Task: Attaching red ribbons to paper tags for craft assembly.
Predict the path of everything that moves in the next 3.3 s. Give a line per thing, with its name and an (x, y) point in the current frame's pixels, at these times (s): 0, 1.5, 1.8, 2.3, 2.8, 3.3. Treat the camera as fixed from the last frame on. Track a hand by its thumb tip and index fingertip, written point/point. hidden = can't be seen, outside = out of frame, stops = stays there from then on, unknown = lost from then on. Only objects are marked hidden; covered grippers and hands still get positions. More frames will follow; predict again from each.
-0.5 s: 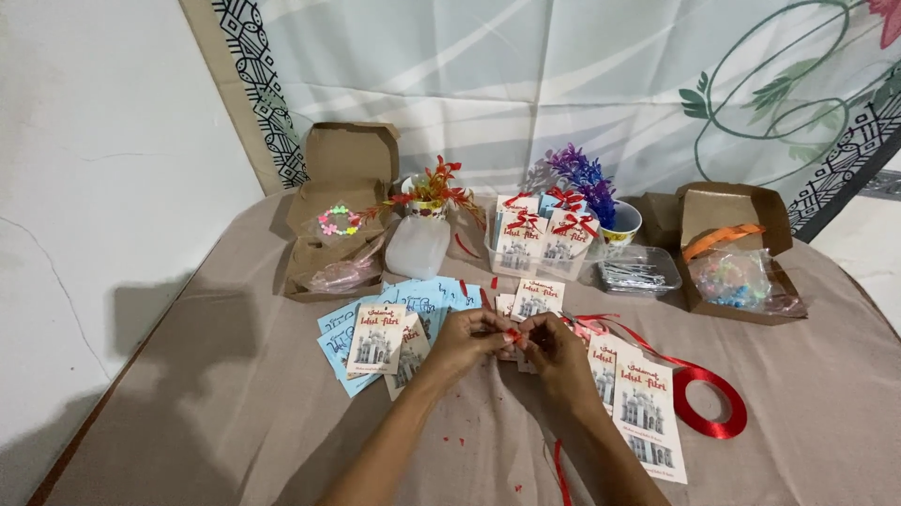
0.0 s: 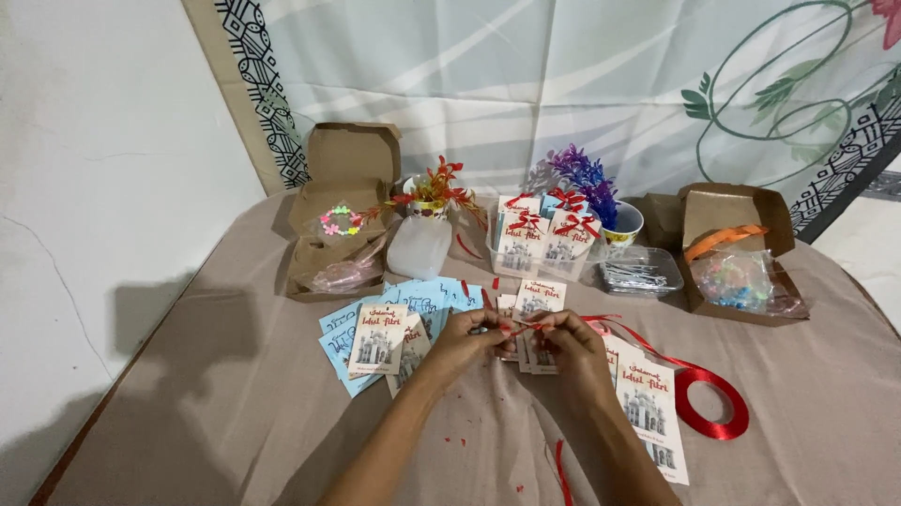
left hand: (510, 334)/(514, 329) (496, 312)/(502, 317) (494, 312)/(498, 311) (524, 326)/(521, 324) (525, 327)/(520, 321) (520, 333)/(519, 321)

